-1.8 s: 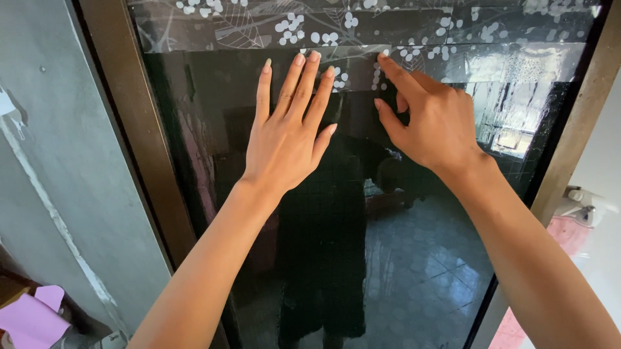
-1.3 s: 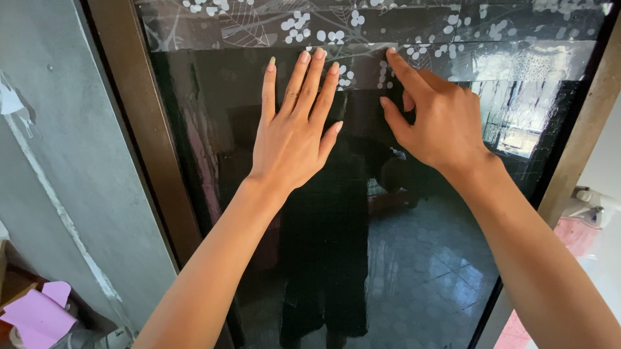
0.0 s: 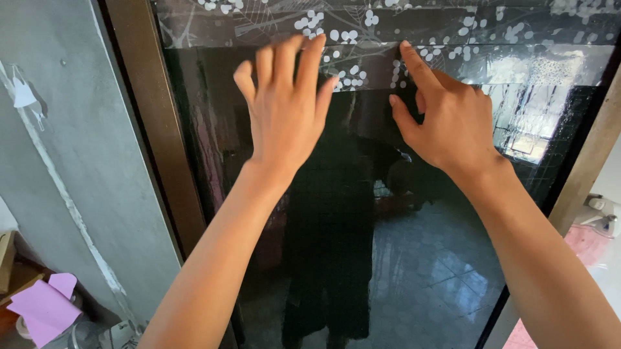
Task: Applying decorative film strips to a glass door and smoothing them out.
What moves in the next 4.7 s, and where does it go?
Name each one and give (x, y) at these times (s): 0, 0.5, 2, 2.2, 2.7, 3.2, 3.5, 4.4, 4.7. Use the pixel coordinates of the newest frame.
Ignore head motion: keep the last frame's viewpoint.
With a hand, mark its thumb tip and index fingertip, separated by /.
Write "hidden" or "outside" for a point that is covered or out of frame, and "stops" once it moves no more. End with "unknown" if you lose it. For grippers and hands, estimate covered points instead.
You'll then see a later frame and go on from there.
left hand: (332, 73)/(320, 44) (325, 69)/(319, 59) (352, 101)/(365, 58) (352, 102)/(365, 58) (351, 103)/(365, 59) (351, 102)/(366, 59) (352, 102)/(366, 59) (340, 117)/(349, 73) (340, 116)/(348, 74)
right hand: (395, 96)/(404, 45) (394, 97)/(403, 44) (400, 100)/(405, 53) (400, 101)/(407, 51) (401, 101)/(407, 53) (401, 101)/(409, 53) (400, 101)/(409, 52) (402, 109)/(406, 67) (401, 111)/(405, 66)

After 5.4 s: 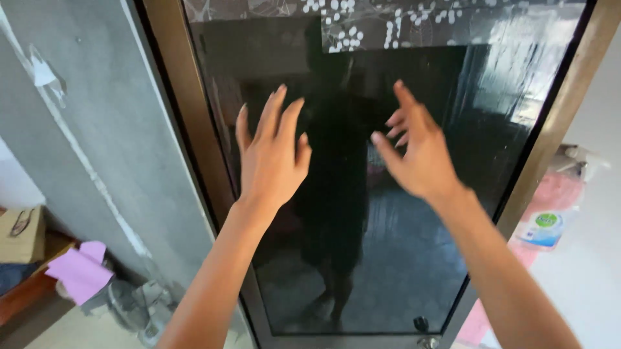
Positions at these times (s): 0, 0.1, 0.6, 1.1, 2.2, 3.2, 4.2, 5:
medium floral film strip: hidden hidden hidden hidden hidden hidden (313, 287) (290, 79)
left hand: (302, 134)/(300, 102) (285, 168)/(281, 133) outside outside unknown
right hand: (376, 139)/(397, 86) (366, 177)/(382, 129) (356, 327)/(345, 297) outside unknown

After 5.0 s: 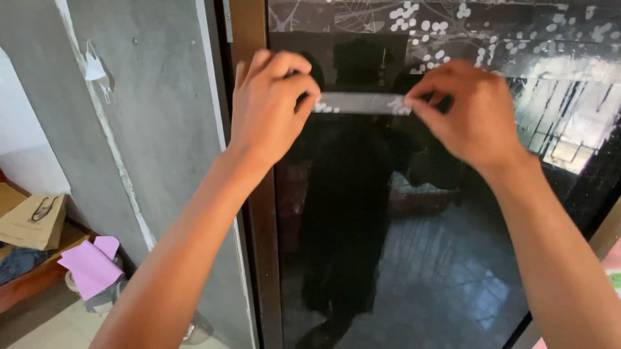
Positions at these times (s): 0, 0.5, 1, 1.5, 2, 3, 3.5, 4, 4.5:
medium floral film strip: (361, 103) (357, 65) (356, 59) (356, 53) (361, 53) stops
left hand: (309, 90)/(311, 101) (309, 43)/(309, 49) (310, 38)/(309, 41) (310, 34)/(307, 29) (338, 98)/(340, 55) (340, 99)/(332, 53) stops
right hand: (409, 100)/(411, 95) (400, 55)/(409, 54) (404, 47)/(411, 46) (414, 34)/(419, 32) (409, 83)/(407, 48) (407, 84)/(410, 40) (407, 85)/(413, 40) (406, 86)/(413, 40) (406, 91)/(419, 43)

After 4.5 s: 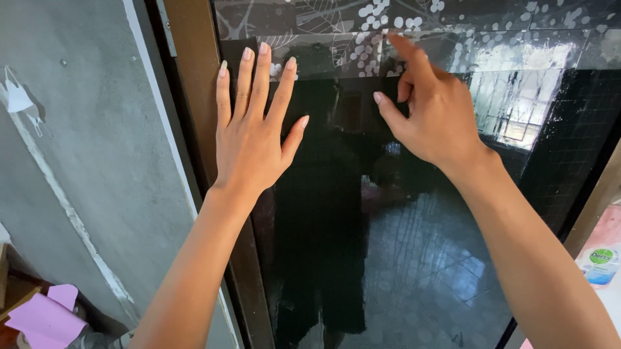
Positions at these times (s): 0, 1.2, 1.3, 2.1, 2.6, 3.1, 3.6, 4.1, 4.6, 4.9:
left hand: (307, 112)/(294, 61) (272, 105)/(263, 59) (272, 106)/(263, 60) (307, 110)/(299, 44) (324, 128)/(312, 62) outside outside unknown
right hand: (382, 96)/(391, 42) (374, 106)/(381, 55) (375, 108)/(385, 55) (367, 119)/(372, 66) (393, 147)/(399, 73) (580, 260)/(564, 262) outside outside unknown

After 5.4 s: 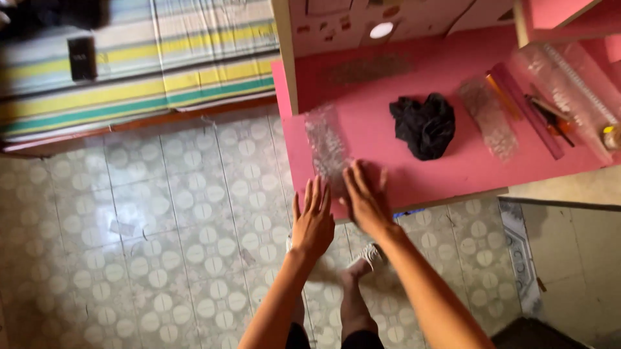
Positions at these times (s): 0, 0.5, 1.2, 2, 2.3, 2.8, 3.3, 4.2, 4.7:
short floral film strip: hidden hidden (339, 171) (339, 168) (340, 159) (371, 162) outside hidden hidden
narrow floral film strip: hidden (374, 129) (387, 132) (387, 132) (387, 132) (387, 132) (387, 132) hidden hidden
left hand: (329, 219)/(328, 189) (335, 215)/(331, 185) (329, 216)/(318, 190) (323, 216)/(334, 188) (327, 215)/(336, 187) (341, 207)/(343, 174) outside unknown
right hand: (342, 197)/(345, 169) (340, 202)/(339, 177) (349, 200)/(353, 175) (345, 194)/(343, 170) (349, 190)/(344, 168) (367, 183)/(374, 172) outside unknown

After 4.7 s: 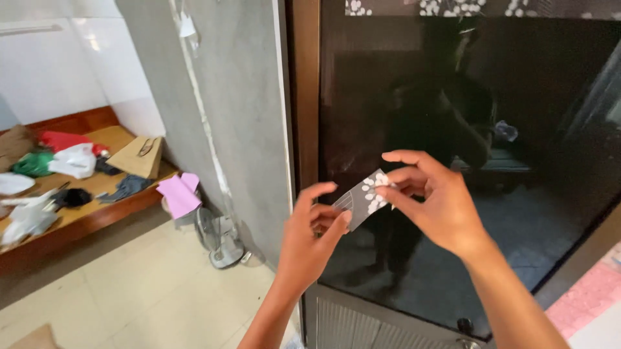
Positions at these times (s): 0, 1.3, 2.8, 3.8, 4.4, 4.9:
short floral film strip: (363, 199) (328, 11) (333, 8) stops
left hand: (347, 215)/(335, 190) (336, 66)/(330, 29) (351, 64)/(335, 24) (342, 63)/(330, 25) (334, 62)/(324, 26) (335, 65)/(328, 28)

